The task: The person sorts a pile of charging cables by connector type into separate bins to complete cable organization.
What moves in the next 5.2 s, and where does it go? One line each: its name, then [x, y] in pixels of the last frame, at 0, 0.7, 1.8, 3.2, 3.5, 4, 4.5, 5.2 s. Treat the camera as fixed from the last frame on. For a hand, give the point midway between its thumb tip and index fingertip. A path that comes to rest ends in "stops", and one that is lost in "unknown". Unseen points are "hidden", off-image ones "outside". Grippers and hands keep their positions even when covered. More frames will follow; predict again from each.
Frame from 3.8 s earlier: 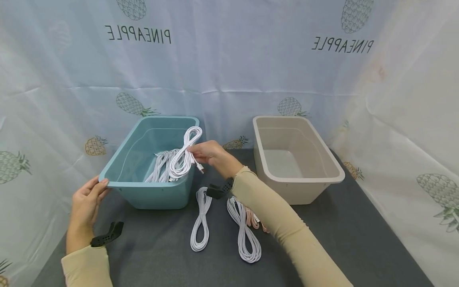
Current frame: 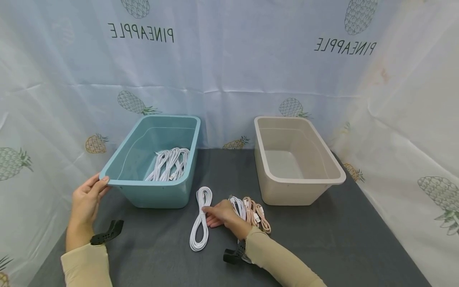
coiled white cable: [201, 217] [200, 216] [203, 213] [215, 198] [214, 193] [212, 182] [205, 174] [186, 162]
right hand: [203, 215] [203, 213] [205, 209] [221, 194] [221, 188] [219, 177] [210, 169] [191, 154]

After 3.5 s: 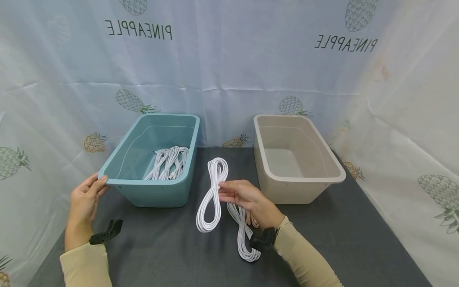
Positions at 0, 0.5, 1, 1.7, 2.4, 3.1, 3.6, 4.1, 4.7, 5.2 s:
coiled white cable: [213, 192] [211, 181] [204, 174] [185, 161] [182, 151] [175, 141] [166, 161] stops
right hand: [220, 187] [218, 176] [210, 168] [189, 153] [186, 144] [177, 133] [173, 134] [182, 143] [188, 158] [198, 180]

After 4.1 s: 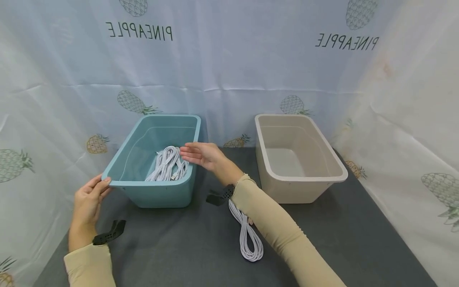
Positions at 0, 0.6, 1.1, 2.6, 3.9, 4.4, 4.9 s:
coiled white cable: [245, 226] [245, 226] [245, 226] [245, 227] [240, 225] [234, 228] [230, 231]
right hand: [184, 143] [190, 159] [200, 180] [239, 218] [242, 224] [238, 227] [238, 228]

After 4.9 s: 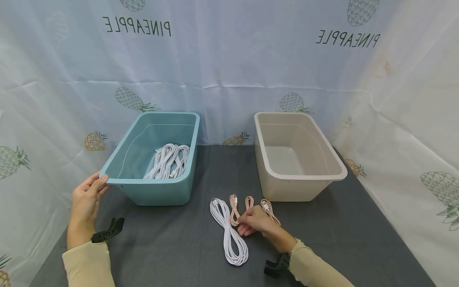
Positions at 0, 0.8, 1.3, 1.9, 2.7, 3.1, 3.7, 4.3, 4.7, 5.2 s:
coiled white cable: [229, 230] [228, 230] [227, 228] [227, 218] [224, 187] [216, 173] [195, 157] [176, 142] [158, 130] [155, 161]
right hand: [237, 227] [238, 247] [236, 241] [236, 232] [233, 203] [224, 188] [203, 170] [180, 151] [160, 138] [163, 144]

